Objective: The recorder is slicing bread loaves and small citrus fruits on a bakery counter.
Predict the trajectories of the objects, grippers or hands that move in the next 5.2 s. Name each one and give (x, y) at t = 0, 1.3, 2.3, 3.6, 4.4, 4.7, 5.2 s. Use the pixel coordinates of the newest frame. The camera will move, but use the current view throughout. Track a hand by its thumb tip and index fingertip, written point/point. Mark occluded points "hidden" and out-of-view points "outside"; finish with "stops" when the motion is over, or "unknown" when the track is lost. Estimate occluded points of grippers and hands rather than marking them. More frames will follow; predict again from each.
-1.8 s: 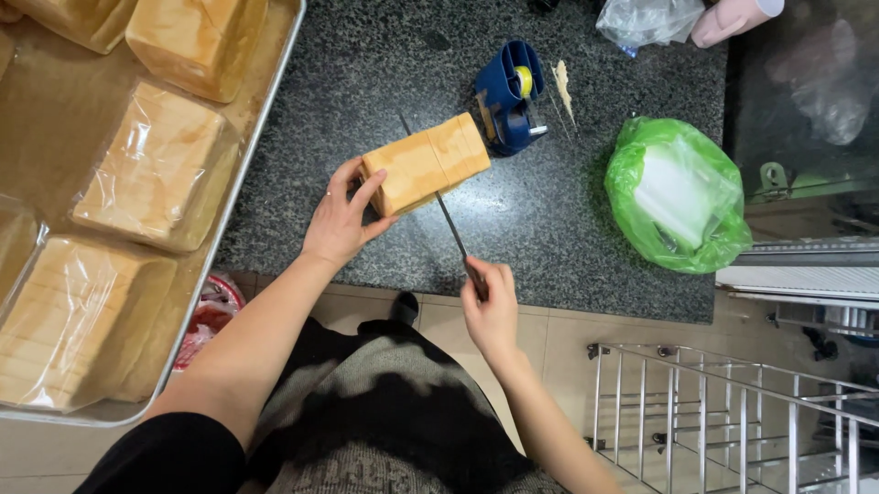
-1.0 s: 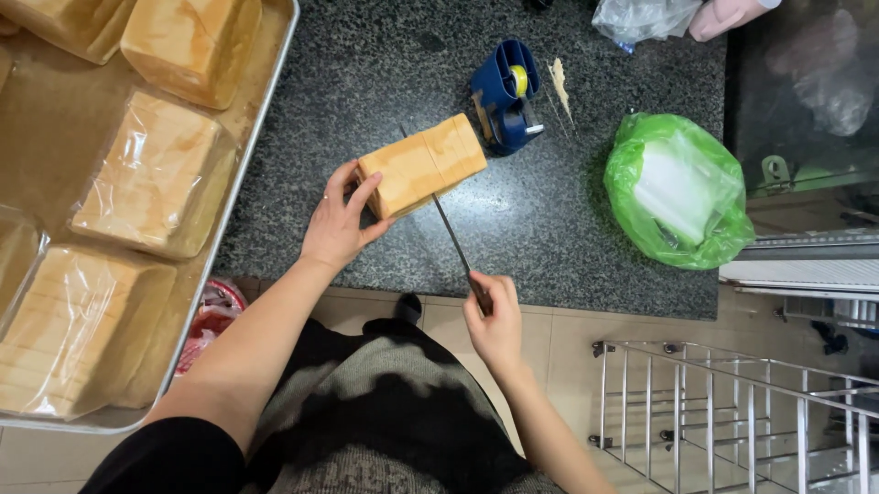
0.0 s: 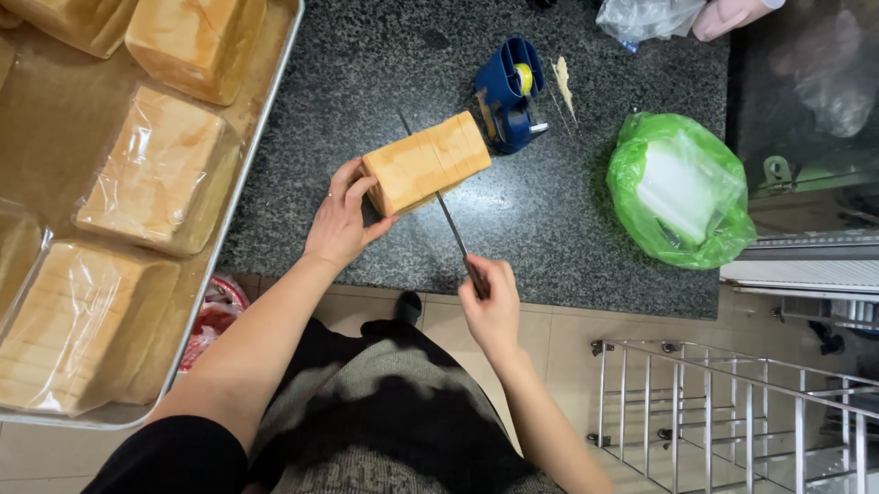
long knife with wooden handle: (442, 203) (434, 181) (443, 204) (429, 174) (426, 167) (432, 174) (439, 193)
right hand: (469, 281)/(468, 257) (462, 256)/(459, 233) (469, 284)/(467, 259) (452, 240)/(450, 216) (452, 238)/(449, 215) (458, 243)/(462, 220) (511, 211)/(522, 194)

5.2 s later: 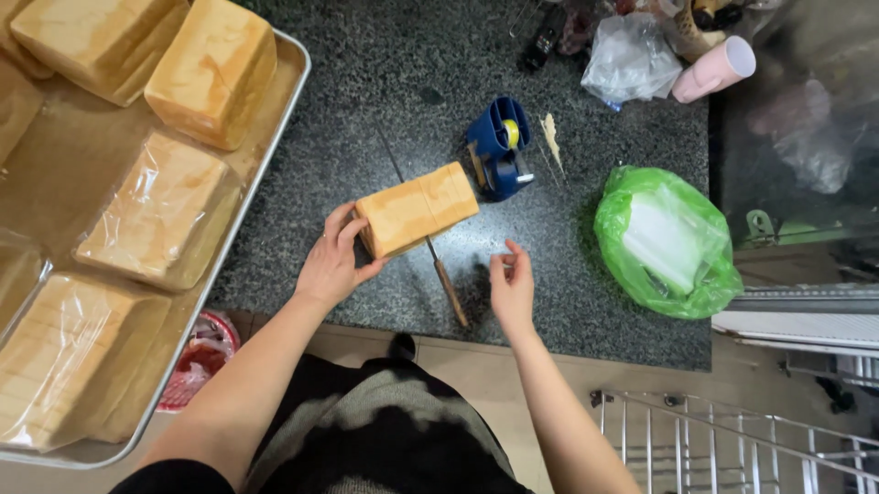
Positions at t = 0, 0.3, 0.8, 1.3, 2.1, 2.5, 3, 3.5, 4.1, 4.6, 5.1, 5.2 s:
unwrapped golden bread loaf: (415, 210) (420, 212) (420, 210) (426, 204) (423, 208) (420, 209) (421, 210) (421, 210) (423, 212) (433, 202) stops
long knife with wooden handle: (427, 239) (427, 239) (427, 239) (427, 239) (424, 225) (429, 241) (426, 228) (418, 210) (434, 242) stops
blue tape dispenser: (497, 148) (497, 148) (524, 171) (602, 254) stops
left hand: (385, 259)/(365, 220) (385, 258)/(366, 217) (382, 257)/(364, 216) (386, 252)/(368, 210) (385, 256)/(367, 213) (385, 255)/(367, 212) (387, 258)/(367, 212) (385, 259)/(366, 210) (383, 260)/(366, 213) (391, 255)/(370, 197) stops
right hand: (495, 259)/(506, 243) (506, 214)/(537, 200) (503, 208)/(521, 205) (574, 274)/(594, 282) (438, 279)/(446, 262) (446, 306)/(451, 291) (446, 290)/(447, 276) (437, 269)/(439, 255) (482, 300)/(473, 285) (495, 290)/(510, 260) stops

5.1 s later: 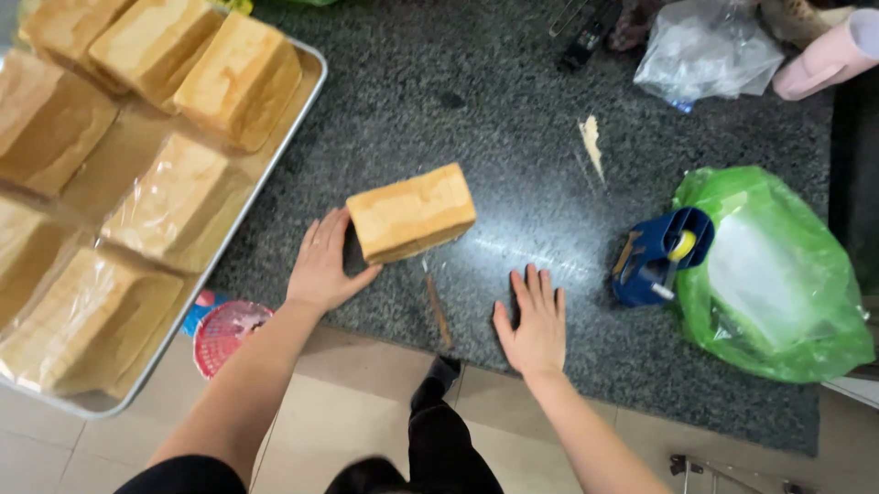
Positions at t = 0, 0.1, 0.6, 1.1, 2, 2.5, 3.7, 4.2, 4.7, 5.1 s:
unwrapped golden bread loaf: (411, 213) (411, 213) (411, 213) (411, 213) (411, 213) (411, 213) (411, 213) (399, 213) (162, 165) (21, 133)
long knife with wooden handle: (423, 261) (423, 261) (423, 261) (423, 261) (423, 261) (423, 261) (423, 261) (423, 261) (195, 210) (52, 175)
left hand: (380, 270)/(347, 211) (381, 266)/(345, 209) (374, 262)/(335, 202) (366, 262)/(327, 206) (342, 281)/(305, 231) (353, 233)/(335, 197) (319, 270)/(316, 254) (378, 215)/(363, 213) (139, 194)/(157, 188) outside/(31, 195)
right hand: (496, 305)/(513, 271) (494, 301)/(511, 269) (490, 295)/(505, 263) (484, 300)/(500, 269) (446, 271)/(447, 254) (331, 312)/(313, 260) (462, 245)/(480, 234) (446, 192)/(458, 197) (230, 112)/(240, 104) (45, 103)/(82, 106)

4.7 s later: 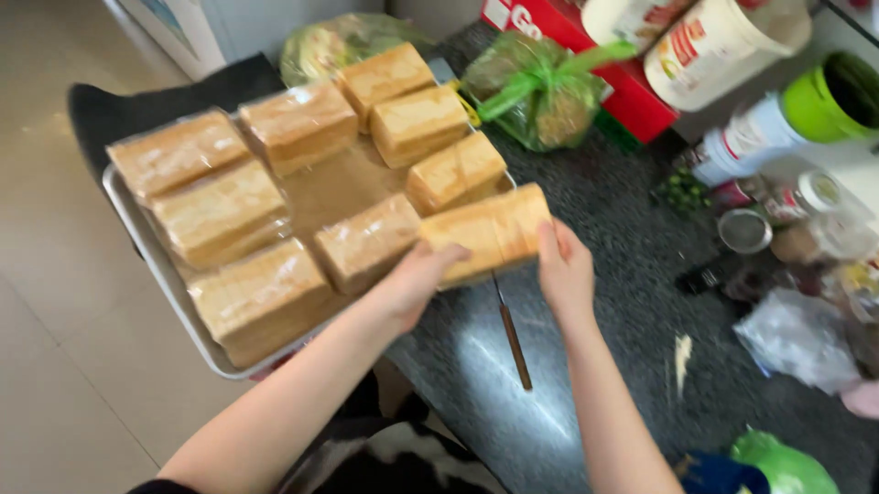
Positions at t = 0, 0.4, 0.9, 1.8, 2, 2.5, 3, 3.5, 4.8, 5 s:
unwrapped golden bread loaf: (485, 236) (376, 146) (345, 169) (403, 176) stops
long knife with wooden handle: (494, 281) (374, 181) (360, 188) (355, 189) (355, 189) (355, 189) (355, 189) (355, 189) (355, 189) (438, 145)
orange plastic basket of tools: hidden hidden hidden hidden hidden (492, 416) (478, 448) (452, 485) (499, 411) hidden
left hand: (475, 252)/(448, 238) (351, 162)/(332, 176) (338, 163)/(315, 178) (455, 351)/(472, 355) (457, 390)/(488, 404) (384, 462)/(405, 450) outside outside (454, 210)/(451, 204) (461, 181)/(457, 154)
right hand: (545, 229)/(541, 222) (395, 133)/(401, 142) (374, 140)/(387, 150) (455, 361)/(457, 339) (397, 418)/(400, 382) outside/(456, 484) (467, 442)/(488, 420) outside (524, 326)/(520, 316) (467, 216)/(471, 201)

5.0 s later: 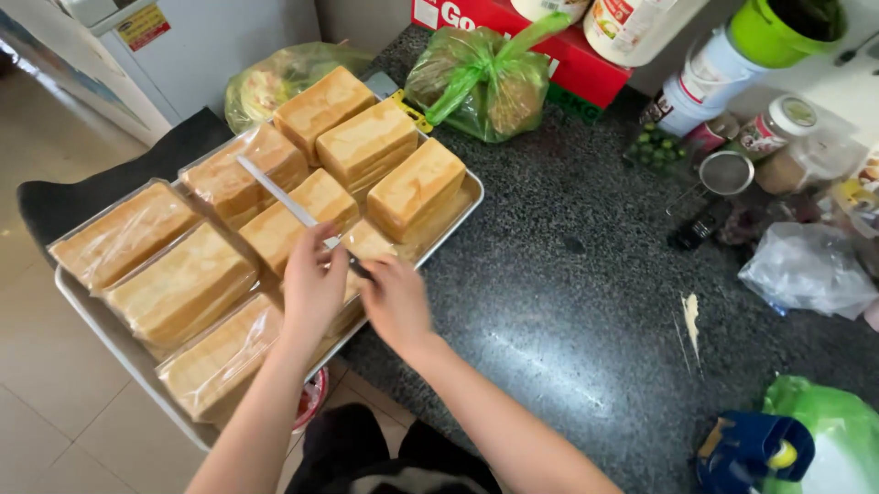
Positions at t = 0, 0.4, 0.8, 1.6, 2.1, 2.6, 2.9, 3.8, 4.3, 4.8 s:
long knife with wooden handle: (310, 222) (345, 259) (555, 407) (669, 367) (595, 452) (606, 361) (612, 307) (663, 393) (623, 360) (616, 360)
left hand: (341, 253)/(331, 226) (297, 283)/(287, 255) (452, 306)/(457, 286) (547, 321)/(554, 306) (518, 308)/(520, 294) (563, 305)/(566, 291) (582, 313)/(584, 300) (707, 349)/(696, 355) (691, 184)/(680, 186) (679, 190)/(675, 175)
right hand: (361, 283)/(360, 267) (380, 285)/(382, 277) (579, 457)/(577, 447) (661, 415)/(664, 401) (622, 488)/(619, 467) (632, 379)/(636, 365) (612, 328)/(610, 322) (657, 448)/(658, 437) (619, 394)/(636, 389) (612, 397)/(631, 390)

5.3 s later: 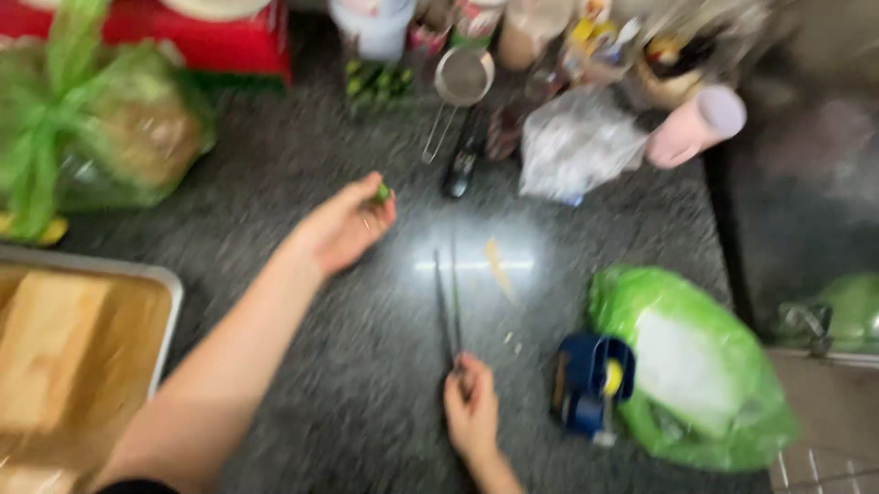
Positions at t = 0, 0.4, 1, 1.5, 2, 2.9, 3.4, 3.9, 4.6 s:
long knife with wooden handle: (449, 329) (427, 391) (424, 400) (411, 366) (414, 368) (406, 351) (425, 362) (415, 387) (431, 381)
small green citrus fruit: (380, 193) (397, 351) (401, 340) (399, 344) (400, 345) (397, 343) (398, 341) (393, 344) (391, 351)
left hand: (371, 183)/(379, 184) (399, 358)/(391, 342) (404, 352)/(397, 334) (403, 353)/(395, 335) (401, 355)/(394, 336) (402, 357)/(394, 339) (399, 355)/(389, 338) (397, 356)/(389, 337) (397, 365)/(390, 341)
right hand: (451, 382)/(460, 363) (444, 438)/(447, 408) (439, 460)/(435, 429) (425, 421)/(422, 393) (428, 424)/(423, 396) (419, 404)/(414, 380) (431, 407)/(430, 384) (429, 445)/(426, 413) (429, 456)/(439, 428)

